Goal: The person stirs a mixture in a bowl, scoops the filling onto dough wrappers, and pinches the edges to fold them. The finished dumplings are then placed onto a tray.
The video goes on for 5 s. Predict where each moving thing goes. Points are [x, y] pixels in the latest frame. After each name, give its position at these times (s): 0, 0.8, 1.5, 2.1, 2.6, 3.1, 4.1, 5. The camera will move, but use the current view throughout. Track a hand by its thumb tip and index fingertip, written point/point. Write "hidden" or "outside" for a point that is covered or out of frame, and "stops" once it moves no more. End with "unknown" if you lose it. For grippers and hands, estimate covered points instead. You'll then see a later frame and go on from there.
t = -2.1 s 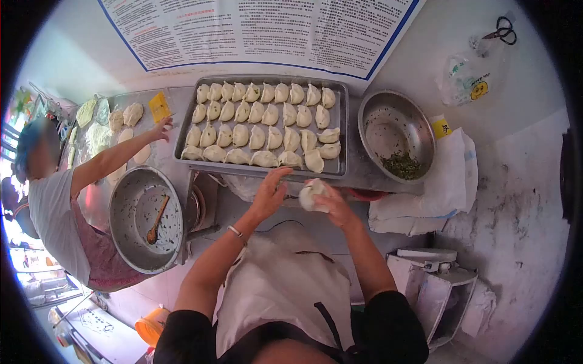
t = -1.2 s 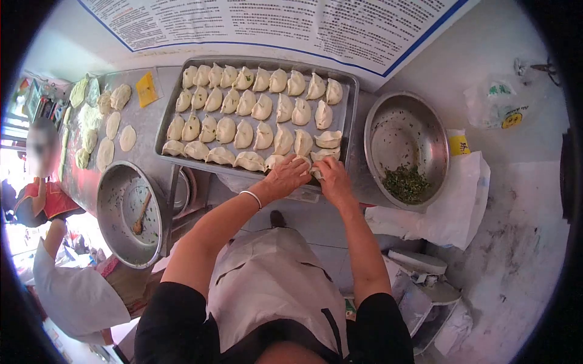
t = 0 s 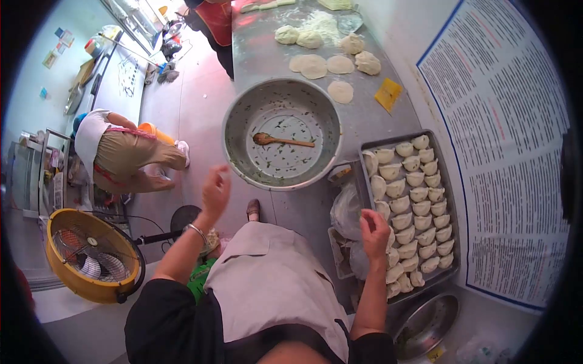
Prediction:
nearly empty metal bowl: [282, 135] [262, 127] [180, 148] [244, 81] [264, 82] hidden hidden hidden
wooden spoon: [278, 140] [263, 131] [242, 92] [270, 98] [262, 94] [275, 111] outside [414, 359]
metal bowl of green filling: [425, 326] [425, 326] [425, 326] [425, 326] [425, 326] [425, 326] [425, 326] [417, 301]
left hand: [228, 179]/[227, 167] [216, 130]/[220, 132] [164, 174]/[166, 176] [227, 94]/[227, 99] [256, 87]/[260, 92] [202, 174]/[204, 175] [396, 300]/[395, 297] [383, 298]/[378, 296]
right hand: [364, 219]/[366, 211] [282, 134]/[281, 129] [239, 110]/[243, 116] [269, 119]/[265, 127] [265, 116]/[262, 126] [262, 113]/[262, 124] outside/[361, 359] [400, 355]/[403, 349]

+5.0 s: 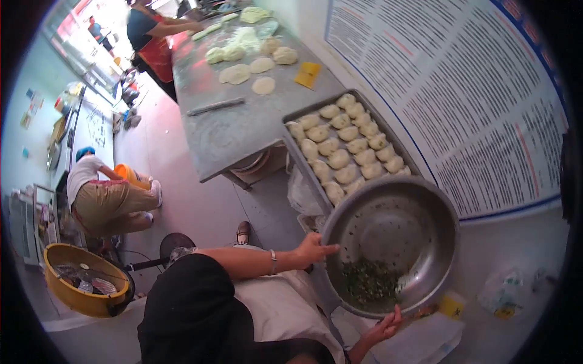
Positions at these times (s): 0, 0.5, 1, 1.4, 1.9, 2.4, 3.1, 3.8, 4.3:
wooden spoon: [416, 315] [266, 147] [261, 110] [245, 77] [222, 106] [221, 138] [204, 136] [188, 144] [205, 141]
metal bowl of green filling: [390, 247] [232, 142] [221, 131] [221, 131] [222, 134] [228, 135] stops
left hand: [339, 247]/[336, 248] [187, 162]/[191, 164] [172, 147]/[172, 149] [202, 71]/[206, 55] [168, 117]/[163, 109] [175, 121]/[174, 133] [180, 118]/[180, 127] [180, 118]/[180, 125] [179, 112]/[183, 117]
right hand: [395, 314]/[398, 306] [257, 166]/[256, 163] [259, 129]/[258, 123] [236, 100]/[235, 98] [231, 113]/[227, 105] [228, 142]/[229, 139] [212, 140]/[213, 138] [199, 149]/[194, 143] [215, 152]/[212, 145]

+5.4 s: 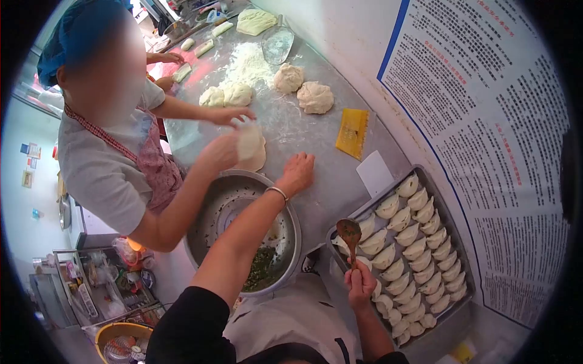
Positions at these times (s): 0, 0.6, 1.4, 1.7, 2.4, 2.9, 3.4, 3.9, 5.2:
wooden spoon: [351, 240] [370, 231] [364, 245] [303, 251] [227, 268] [234, 288] [217, 290] [199, 291] [197, 289]
dough wrapper (round dumpling): hidden [293, 147] [294, 142] [225, 202] [206, 283] [207, 282] [200, 268] [208, 264] [212, 270]
left hand: [308, 171]/[310, 162] [288, 142]/[295, 131] [285, 141]/[291, 133] [200, 201]/[218, 182] [199, 282]/[203, 273] [200, 281]/[203, 272] [185, 265]/[195, 256] [191, 261]/[201, 250] [194, 266]/[206, 256]
right hand: [357, 271]/[351, 261] [373, 261]/[367, 252] [367, 278]/[364, 268] [322, 285]/[321, 274] [255, 271]/[245, 260] [251, 286]/[245, 278] [241, 293]/[235, 283] [242, 302]/[226, 293] [238, 299]/[222, 289]

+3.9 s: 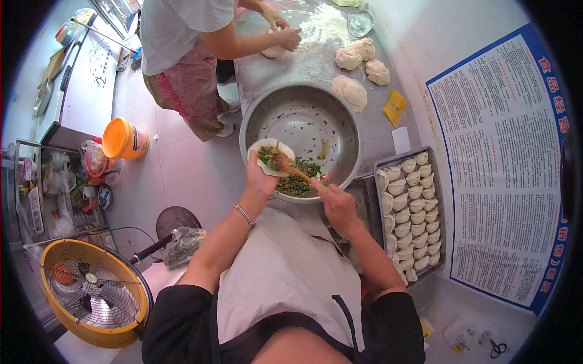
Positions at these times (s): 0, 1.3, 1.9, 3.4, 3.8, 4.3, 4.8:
wooden spoon: [293, 169] [284, 169] [304, 171] hidden hidden [323, 202] [323, 202]
dough wrapper (round dumpling): [271, 157] [274, 164] [279, 173] [298, 193] [290, 184] [276, 186] [271, 187]
left hand: [253, 149]/[270, 140] [255, 155]/[275, 147] [272, 157]/[287, 155] [304, 176]/[310, 175] [293, 178]/[297, 172] [274, 175]/[283, 168] [270, 172]/[281, 169]
right hand: [325, 194]/[315, 179] [315, 192]/[305, 178] [310, 182]/[306, 172] [312, 183]/[310, 177] [304, 178]/[305, 172] [288, 175]/[287, 172] [277, 179]/[274, 171]

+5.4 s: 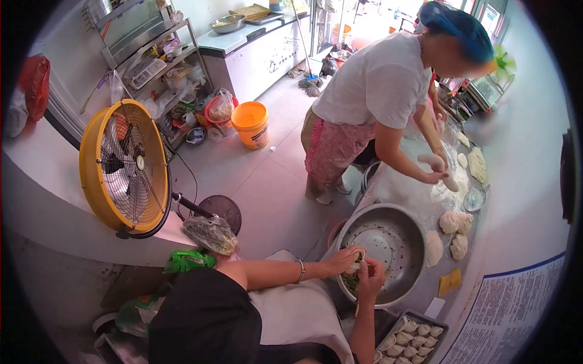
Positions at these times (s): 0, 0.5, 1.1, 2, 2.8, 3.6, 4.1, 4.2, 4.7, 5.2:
wooden spoon: [357, 309] [357, 309] [357, 309] [357, 309] [357, 309] [357, 309] [357, 309] [357, 309] [366, 279] [369, 280]
dough wrapper (round dumpling): [353, 260] [356, 269] [366, 271] [369, 277] [442, 282] stops
dough wrapper (round dumpling): hidden hidden hidden hidden [442, 254] [438, 254] [381, 243] [368, 237] [333, 238] [330, 257]
left hand: [359, 256]/[365, 253] [366, 262]/[370, 261] [377, 256]/[383, 265] [385, 265]/[380, 278] [406, 254]/[404, 262] [384, 253]/[384, 255] [380, 236]/[384, 238] [369, 232]/[372, 230] [332, 233]/[339, 231] [331, 249]/[336, 248]
right hand: [364, 263]/[367, 260] [367, 267]/[370, 263] [375, 274]/[378, 268] [368, 288]/[375, 285] [437, 284]/[448, 277] [450, 256]/[448, 250] [399, 271]/[400, 265] [384, 285]/[385, 284] [366, 292]/[369, 296] [371, 295]/[373, 290]

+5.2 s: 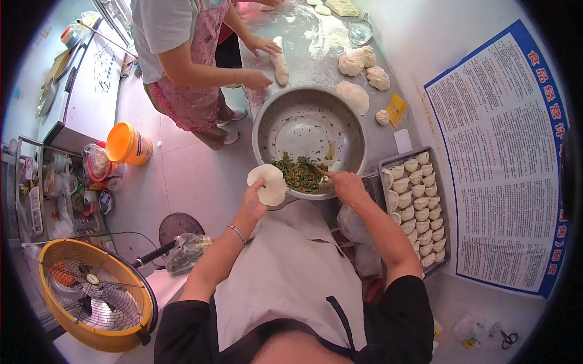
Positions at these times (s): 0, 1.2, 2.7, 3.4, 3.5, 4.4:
wooden spoon: [320, 170] [307, 159] [304, 164] [316, 169] hidden hidden
dough wrapper (round dumpling): [267, 185] [282, 165] [291, 159] [290, 164] [296, 165] [308, 167]
left hand: [261, 178]/[267, 172] [263, 161]/[275, 149] [273, 153]/[289, 144] [275, 151]/[291, 146] [280, 151]/[297, 148] [297, 151]/[312, 155]
right hand: [335, 181]/[332, 175] [337, 178]/[326, 164] [336, 182]/[325, 170] [323, 174]/[315, 164] [313, 165]/[307, 155] [320, 158]/[317, 154]

